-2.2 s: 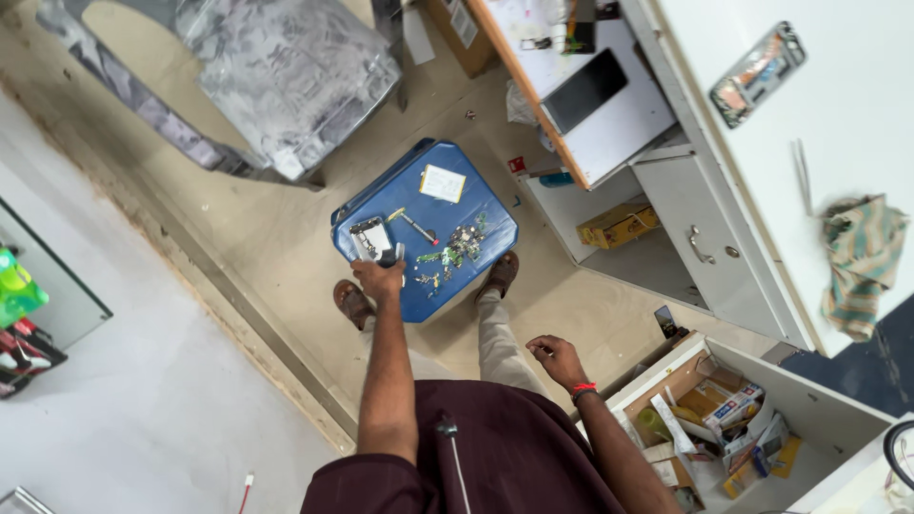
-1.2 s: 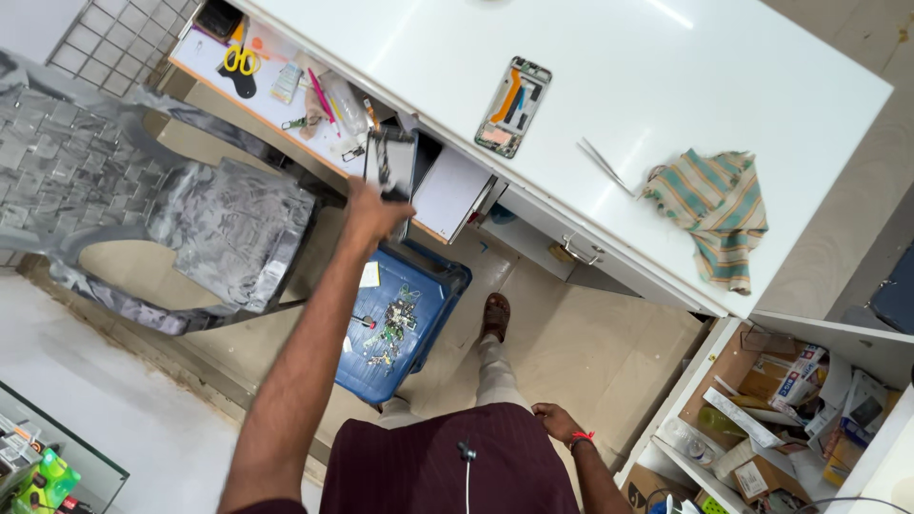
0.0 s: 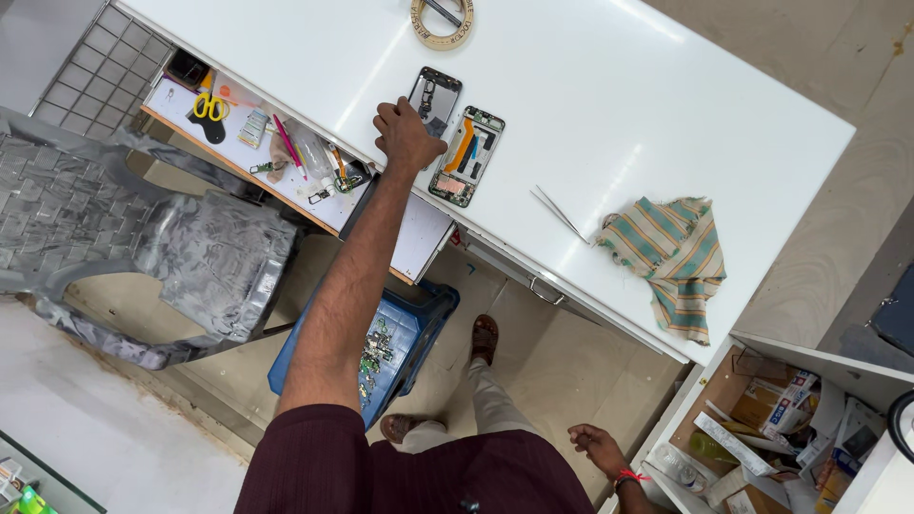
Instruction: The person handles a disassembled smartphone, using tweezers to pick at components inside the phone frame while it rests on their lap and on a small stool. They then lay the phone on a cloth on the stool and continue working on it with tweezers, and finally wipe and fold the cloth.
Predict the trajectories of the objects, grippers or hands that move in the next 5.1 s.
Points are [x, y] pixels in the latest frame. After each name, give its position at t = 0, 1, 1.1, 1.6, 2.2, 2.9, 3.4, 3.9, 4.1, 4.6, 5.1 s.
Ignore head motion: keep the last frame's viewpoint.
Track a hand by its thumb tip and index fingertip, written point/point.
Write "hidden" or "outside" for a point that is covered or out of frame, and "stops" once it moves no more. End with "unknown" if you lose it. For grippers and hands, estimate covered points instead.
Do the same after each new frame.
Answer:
silver phone frame with black panel: [467, 156] [467, 156] [473, 149] [481, 147] [502, 134] [494, 136] [495, 150] [521, 163] [533, 173] [544, 186] [479, 196]
left hand: [448, 149]/[402, 96] [488, 198]/[457, 155] [487, 196]/[457, 154] [490, 188]/[459, 151] [481, 149]/[507, 140] [475, 154]/[496, 134] [455, 175]/[504, 145] [466, 236]/[508, 174] [478, 258]/[505, 199] [484, 279]/[508, 210] [453, 267]/[488, 169]
right hand: [564, 426]/[555, 424] [533, 394]/[532, 388] [529, 393]/[527, 385] [530, 334]/[529, 322] [550, 237]/[540, 231] [567, 190]/[557, 189] [558, 195]/[550, 193] [578, 205]/[569, 202] [584, 194]/[573, 200] [582, 196]/[573, 193] [573, 220]/[576, 202]

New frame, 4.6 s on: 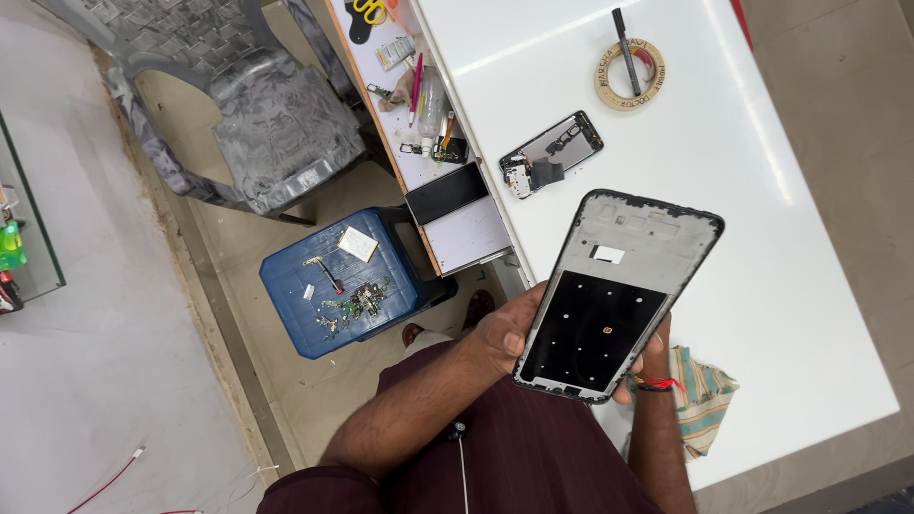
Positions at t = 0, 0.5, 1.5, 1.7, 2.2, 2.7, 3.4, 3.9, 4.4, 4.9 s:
silver phone frame with black panel: [617, 296] [563, 275] [476, 291] [468, 295] [431, 310] [433, 316] [426, 317] [346, 353] [308, 374] [273, 467]
metal tweezers: hidden [614, 300] [600, 264] [662, 180] [637, 63] [617, 77] [616, 86] [572, 271] [567, 281] [560, 291]
masking tape roll: [630, 74] [630, 74] [630, 74] [630, 74] [628, 73] [610, 83] [603, 91] stops
left hand: [516, 341]/[576, 298] [506, 330]/[588, 262] [486, 305]/[501, 269] [481, 308]/[494, 274] [446, 318]/[456, 283] [447, 323]/[457, 290] [439, 323]/[451, 291] [352, 357]/[367, 322] [295, 377]/[326, 338] [246, 484]/[288, 428]
right hand: [630, 304]/[624, 294] [609, 318]/[622, 305] [616, 259]/[595, 253] [633, 187]/[626, 183] [601, 93]/[618, 81] [588, 108]/[599, 92] [591, 117]/[594, 98] [549, 284]/[546, 275] [545, 298]/[538, 288] [565, 291]/[547, 275]

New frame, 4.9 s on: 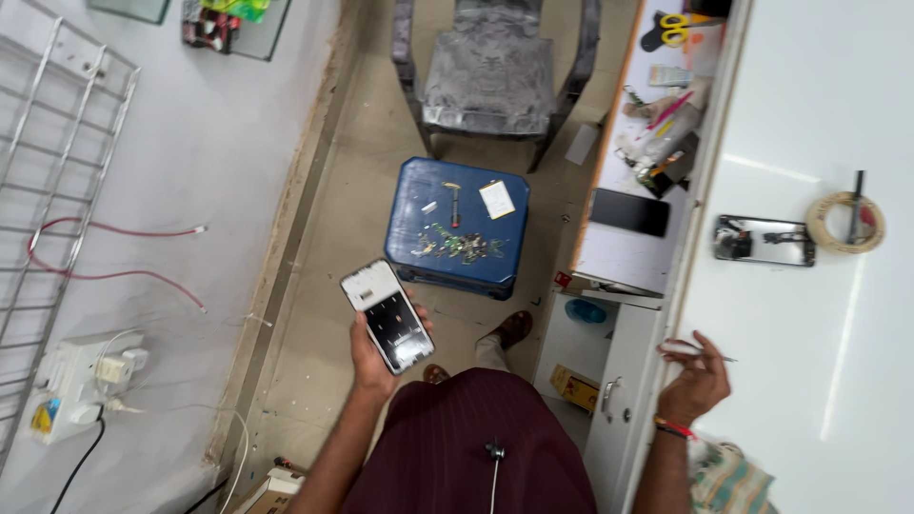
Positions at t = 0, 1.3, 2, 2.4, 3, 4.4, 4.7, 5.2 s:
silver phone frame with black panel: [387, 316] [279, 174] [336, 100] [338, 92] [344, 111] [387, 36] [419, 39] [465, 67]
left hand: [357, 313]/[405, 295] [277, 161]/[311, 169] [360, 99]/[357, 119] [363, 96]/[360, 117] [365, 114]/[364, 136] [392, 34]/[393, 49] [418, 38]/[422, 40] [476, 64]/[464, 64]
right hand: [697, 355]/[692, 332] [376, 272]/[374, 285] [312, 298]/[311, 290] [286, 252]/[292, 251] [296, 282]/[292, 278] [323, 238]/[317, 239] [325, 188]/[305, 207] [337, 136]/[324, 135]

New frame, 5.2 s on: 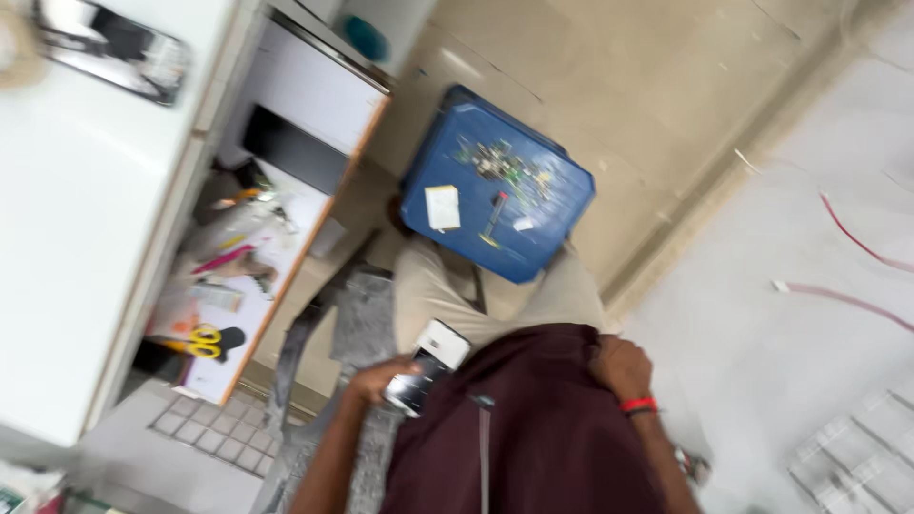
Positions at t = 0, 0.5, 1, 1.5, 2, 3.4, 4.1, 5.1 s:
silver phone frame with black panel: [427, 367] [424, 281] [407, 273] [387, 294] [384, 352] [377, 379] [391, 383] [384, 380]
metal tweezers: hidden [562, 307] [543, 221] [447, 304] [420, 412] [403, 422] [406, 421] [412, 419]
left hand: [415, 368]/[427, 369] [424, 293]/[433, 293] [405, 282]/[421, 272] [368, 286]/[410, 284] [359, 337]/[410, 347] [348, 375]/[399, 366] [367, 375]/[412, 373] [360, 378]/[406, 365]
right hand: [591, 344]/[604, 348] [540, 311]/[552, 314] [524, 234]/[529, 226] [431, 310]/[437, 299] [415, 404]/[421, 391] [404, 408]/[404, 405] [409, 407]/[407, 404] [411, 408]/[413, 401]

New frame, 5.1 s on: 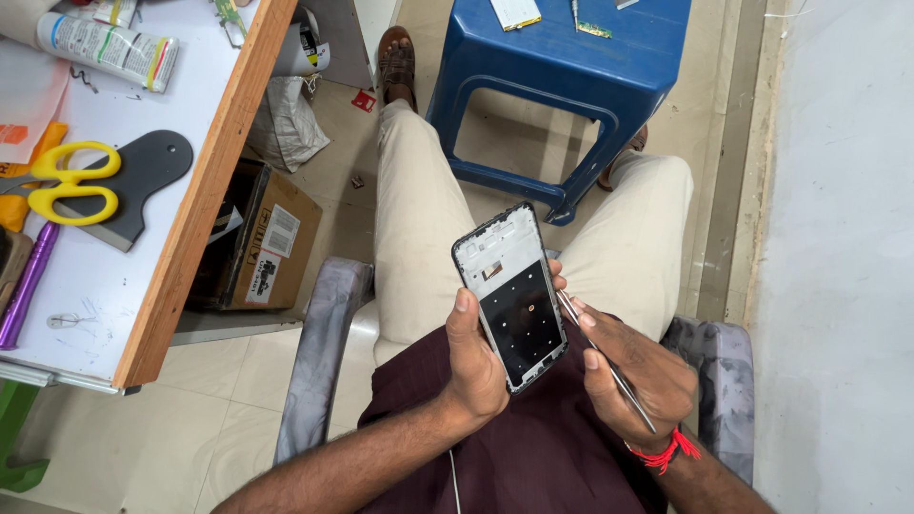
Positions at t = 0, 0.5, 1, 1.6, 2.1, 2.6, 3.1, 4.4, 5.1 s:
silver phone frame with black panel: [510, 296] [511, 297] [511, 297] [507, 299] [527, 316] [536, 329] [561, 371] [587, 415] [598, 426]
metal tweezers: [608, 363] [608, 362] [607, 361] [589, 373] [600, 364] [608, 367] [632, 367] [730, 415] [749, 440]
left hand: [459, 291]/[538, 259] [459, 291]/[538, 260] [458, 288]/[538, 259] [457, 291]/[540, 269] [477, 302]/[558, 285] [495, 322]/[566, 313] [551, 357]/[598, 346] [565, 461]/[631, 432] [570, 474]/[625, 454]
right hand: [591, 341]/[591, 312] [590, 342]/[591, 312] [589, 341]/[590, 311] [580, 341]/[572, 312] [588, 335]/[582, 307] [598, 334]/[594, 305] [622, 333]/[622, 302] [699, 383]/[701, 368] [707, 402]/[714, 389]

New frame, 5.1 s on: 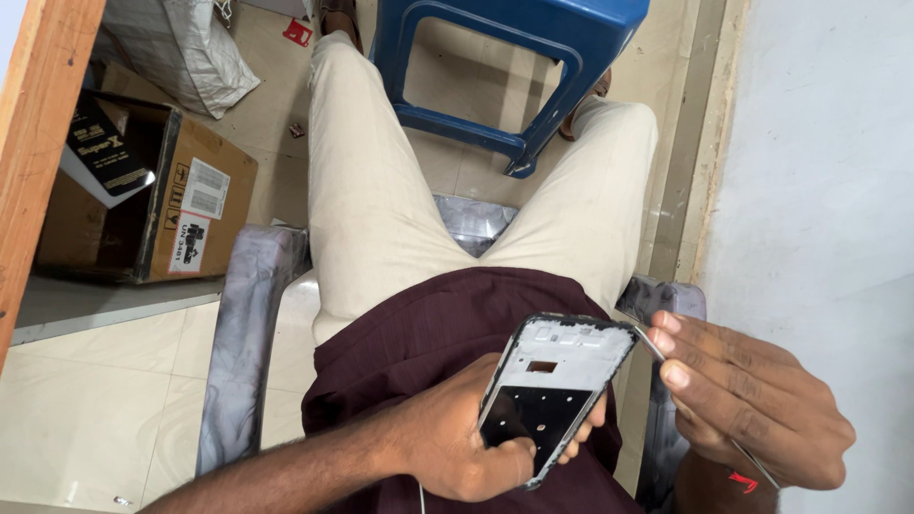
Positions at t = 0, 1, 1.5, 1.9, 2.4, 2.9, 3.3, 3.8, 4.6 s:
silver phone frame with black panel: [551, 398] [550, 398] [555, 408] [550, 420] [555, 443] [530, 376] [530, 376] [528, 329] [491, 268]
metal tweezers: [707, 408] [701, 404] [665, 385] [669, 391] [683, 346] [764, 241] [812, 410] [726, 381] [639, 337]
left hand: [520, 451]/[579, 427] [524, 451]/[580, 428] [548, 462]/[593, 440] [539, 472]/[588, 455] [534, 484]/[581, 479] [532, 423]/[569, 392] [538, 423]/[564, 393] [547, 362]/[575, 311] [520, 289]/[530, 254]
right hand: [666, 368]/[674, 356] [649, 364]/[660, 348] [607, 338]/[616, 323] [613, 351]/[623, 334] [648, 336]/[651, 292] [755, 243]/[739, 222] [804, 371]/[779, 366] [716, 351]/[686, 335] [603, 310]/[594, 304]

